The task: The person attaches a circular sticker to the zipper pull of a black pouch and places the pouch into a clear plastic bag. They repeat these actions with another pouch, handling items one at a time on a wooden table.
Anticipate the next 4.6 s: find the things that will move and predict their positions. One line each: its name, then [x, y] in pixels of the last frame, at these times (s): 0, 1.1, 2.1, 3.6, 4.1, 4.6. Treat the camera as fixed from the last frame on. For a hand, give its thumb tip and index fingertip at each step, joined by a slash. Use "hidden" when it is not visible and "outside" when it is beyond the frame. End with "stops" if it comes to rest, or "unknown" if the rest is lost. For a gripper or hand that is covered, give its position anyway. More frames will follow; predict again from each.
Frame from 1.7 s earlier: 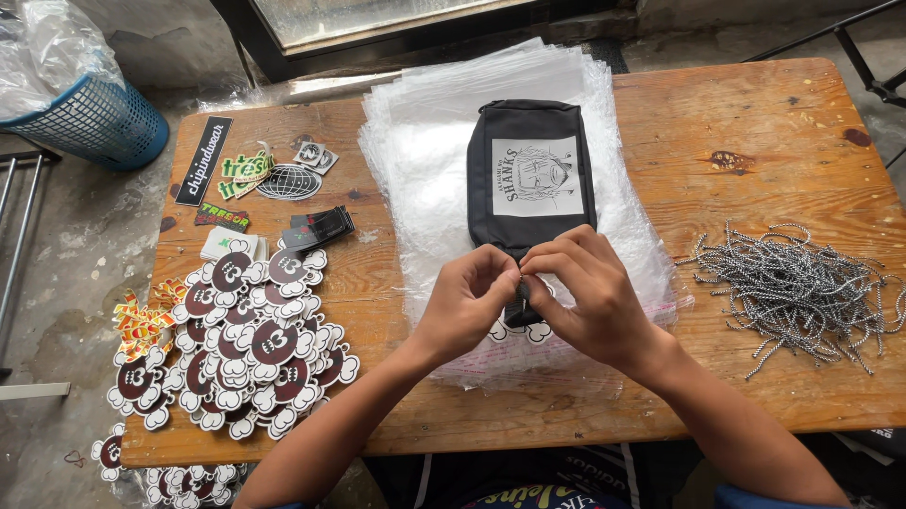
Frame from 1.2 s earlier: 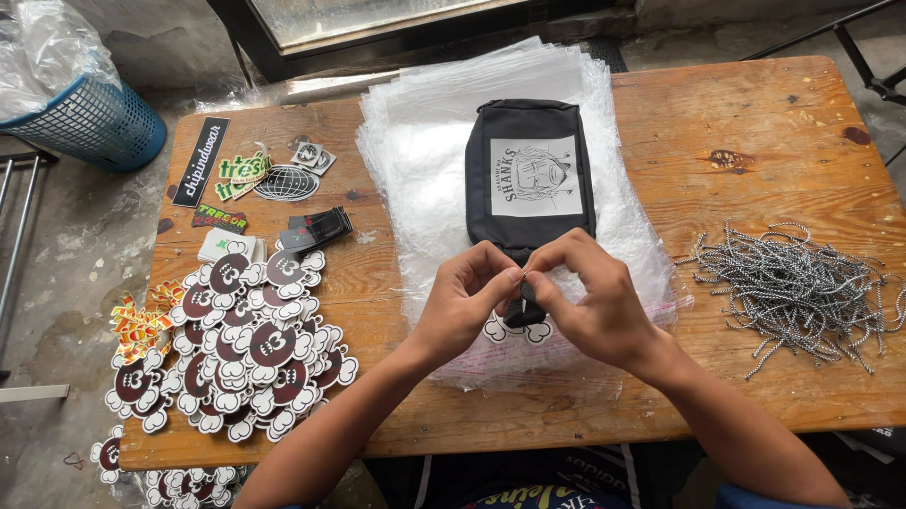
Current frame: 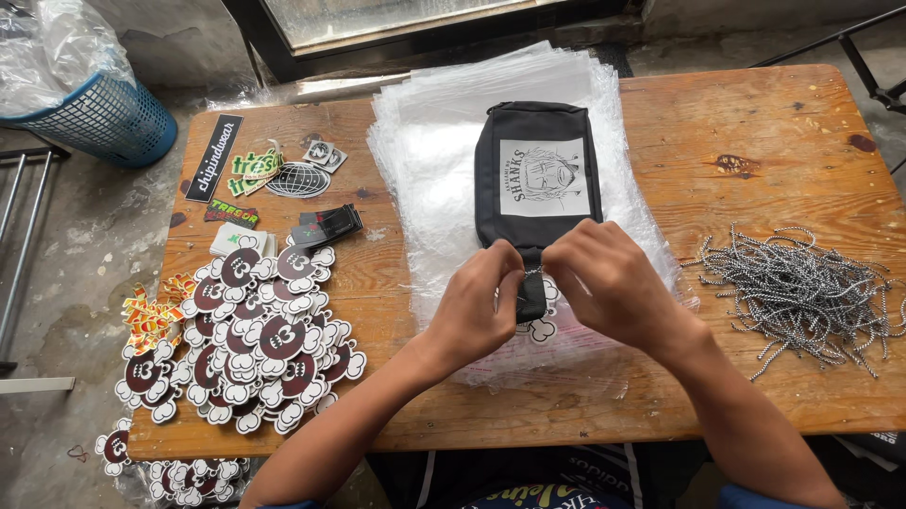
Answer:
black pouch with white Shanks patch: [538, 177] [523, 188] [526, 191] [541, 222] [632, 251] [691, 319]
round maroon skull-and-crossbones tag: [535, 317] [528, 317] [512, 328] [545, 219] [635, 260] [689, 315]
black-and-white tag string: [532, 273] [505, 275] [508, 264] [555, 265] [647, 345] [719, 387]
left hand: [520, 272]/[521, 273] [493, 261]/[499, 262] [489, 247]/[491, 250] [521, 232]/[518, 231] [573, 301]/[566, 331] [512, 354]/[509, 332]
right hand: [555, 259]/[538, 269] [527, 324]/[542, 274] [504, 322]/[529, 277] [621, 230]/[618, 229] [677, 329]/[675, 276] [735, 375]/[727, 348]

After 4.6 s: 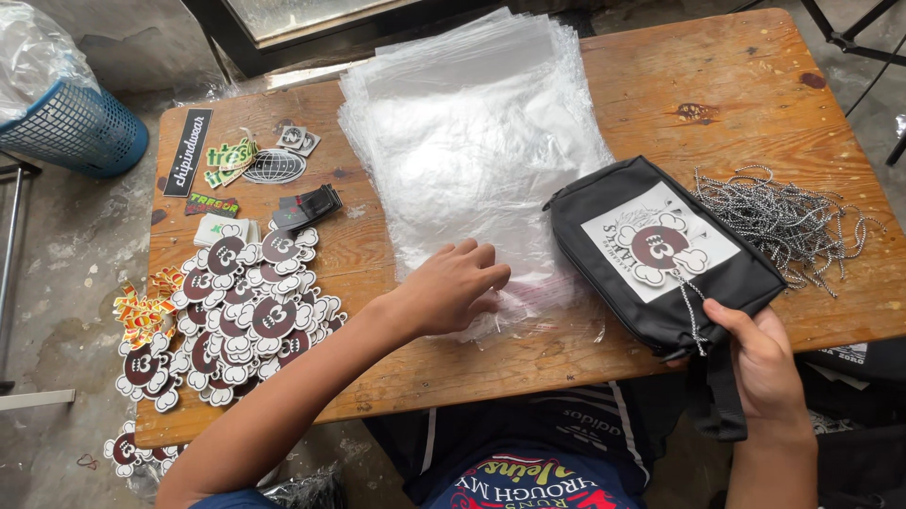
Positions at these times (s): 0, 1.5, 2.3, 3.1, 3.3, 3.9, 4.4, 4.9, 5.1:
black pouch with white Shanks patch: [662, 254] [577, 194] [550, 144] [543, 153] stops
round maroon skull-and-crossbones tag: [658, 247] [578, 191] [545, 138] [540, 155] stops
black-and-white tag string: [691, 311] hidden hidden [558, 206] stops
clear plastic bag: [478, 177] [542, 197] [518, 180] [509, 190] [503, 188] [503, 188] [484, 184] [482, 181] [488, 186]
small dark rectangular sticker: hidden hidden hidden hidden hidden hidden [276, 218] [279, 215] [303, 201]
left hand: [498, 308]/[494, 288] [600, 247]/[596, 248] [474, 313]/[497, 264] [491, 353]/[456, 307] [522, 274]/[496, 221] [491, 286]/[485, 238] [406, 344]/[406, 337] [407, 344]/[406, 337] [416, 341]/[421, 335]
right hand: [706, 301]/[699, 279] [608, 247]/[594, 226] [586, 224]/[573, 210] [651, 335]/[650, 315] [644, 247]/[651, 230] [493, 201]/[488, 169] [313, 208]/[308, 206] [310, 213]/[314, 216] [323, 198]/[313, 200]

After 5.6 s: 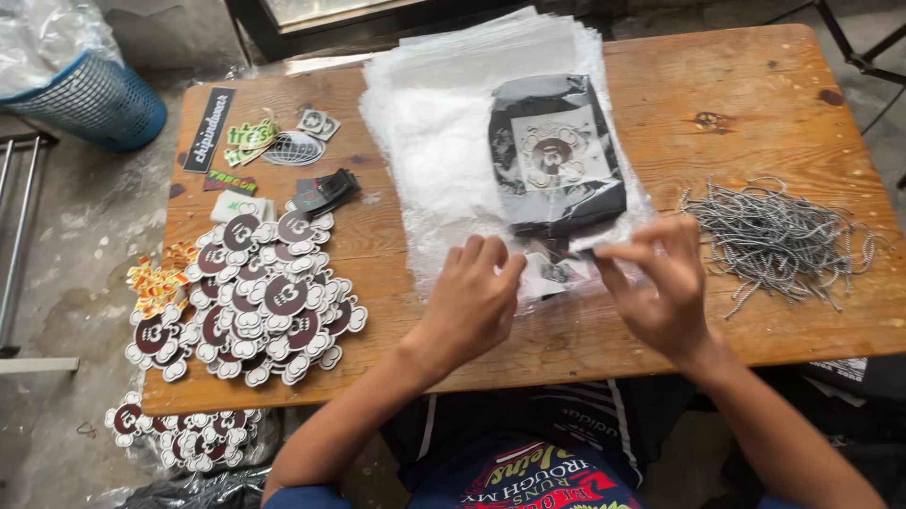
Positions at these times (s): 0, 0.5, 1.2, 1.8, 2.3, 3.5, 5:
clear plastic bag: [512, 177] [519, 164] [514, 182] [516, 184] [515, 185] [506, 161] [507, 146]
small dark rectangular sticker: [585, 254] [588, 230] [581, 127] [581, 127] [581, 127] [581, 134] hidden
left hand: [507, 290]/[514, 269] [557, 250]/[562, 242] [487, 308]/[518, 268] [430, 317]/[479, 278] [437, 297]/[474, 276] [428, 218]/[445, 222] [488, 153]/[447, 94]
right hand: [598, 255]/[603, 255] [560, 252]/[585, 196] [512, 273]/[557, 203] [671, 271]/[657, 244] [655, 269]/[636, 255] [636, 195]/[633, 226] [609, 157]/[612, 124]

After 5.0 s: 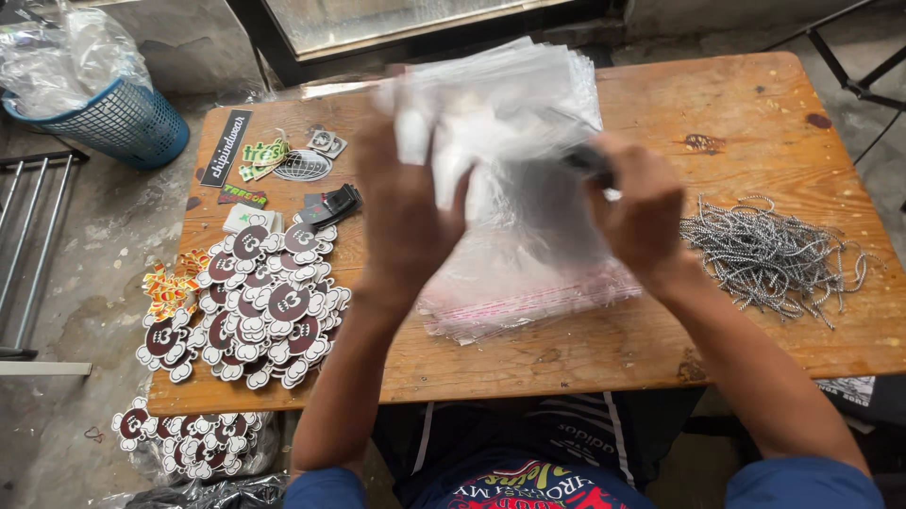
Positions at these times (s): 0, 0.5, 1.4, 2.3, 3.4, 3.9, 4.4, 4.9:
black pouch with white Shanks patch: [545, 177] [494, 303] outside outside hidden hidden hidden hidden
clear plastic bag: [503, 163] [515, 255] outside outside hidden hidden hidden hidden
black pouch with white Shanks patch: hidden hidden hidden hidden outside outside outside [764, 286]
left hand: [475, 165]/[436, 112] [398, 312]/[396, 274] outside outside [625, 474]/[623, 478] [689, 488]/[680, 492] [696, 462]/[692, 471] [604, 285]/[591, 201]
right hand: [591, 171]/[592, 139] [593, 277]/[565, 244] outside outside [634, 467]/[636, 442] outside outside outside

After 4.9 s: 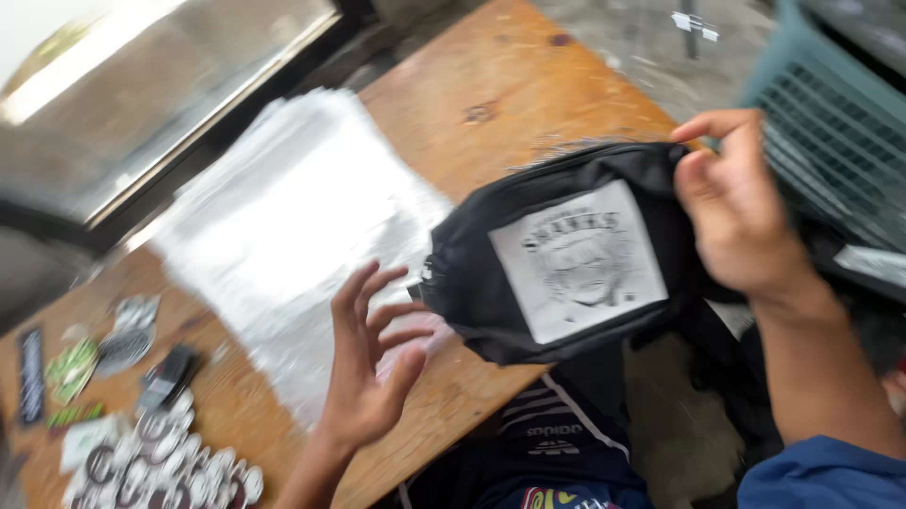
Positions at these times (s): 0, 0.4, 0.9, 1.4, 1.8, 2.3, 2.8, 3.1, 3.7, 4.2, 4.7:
black pouch with white Shanks patch: [566, 257] [302, 273] [329, 273] [334, 273] [339, 224] [330, 245] stops
black-and-white tag string: hidden hidden hidden hidden hidden hidden [498, 181] [485, 155] [300, 281] hidden hidden
left hand: [421, 349]/[374, 267] [224, 301]/[191, 299] [228, 320]/[216, 320] [224, 323]/[213, 335] [232, 339]/[232, 357] [251, 350]/[244, 341] [321, 357]/[329, 347] [317, 364]/[324, 353] [377, 493]/[370, 492] outside outside
right hand: [689, 155]/[683, 138] [353, 177]/[364, 162] [358, 158]/[392, 174] [337, 169]/[355, 156] [356, 161]/[354, 141] [373, 129]/[378, 131] [493, 167]/[510, 166] [481, 140]/[484, 151] [293, 261]/[282, 273] outside outside

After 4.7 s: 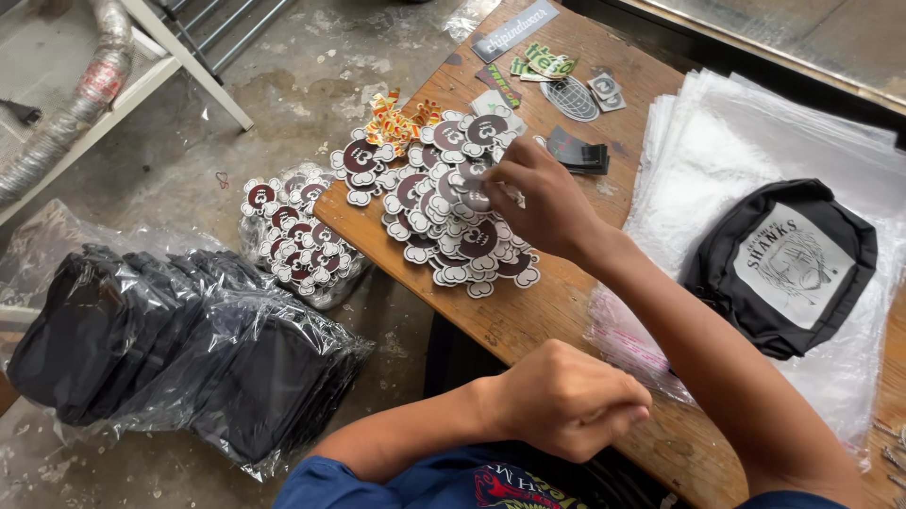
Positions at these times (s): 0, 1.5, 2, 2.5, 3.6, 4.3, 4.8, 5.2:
black-and-white tag string: hidden [862, 325] [872, 332] [860, 343] [851, 339] [774, 331] [771, 334] [767, 335]
round maroon skull-and-crossbones tag: [473, 188] [806, 312] [816, 329] [818, 336] [830, 355] [820, 354] stops
left hand: [640, 409]/[642, 408] [801, 312]/[833, 310] [819, 335]/[845, 331] [826, 327]/[864, 335] [718, 337]/[682, 326] [710, 359]/[693, 336] [716, 350]/[688, 326] [709, 348]/[696, 327]
right hand: [486, 187]/[489, 187] [861, 335]/[861, 333] [864, 340]/[865, 342] [878, 348]/[862, 334] [868, 346]/[859, 340] [778, 337]/[782, 335] [775, 342]/[782, 339] [770, 343]/[777, 339]

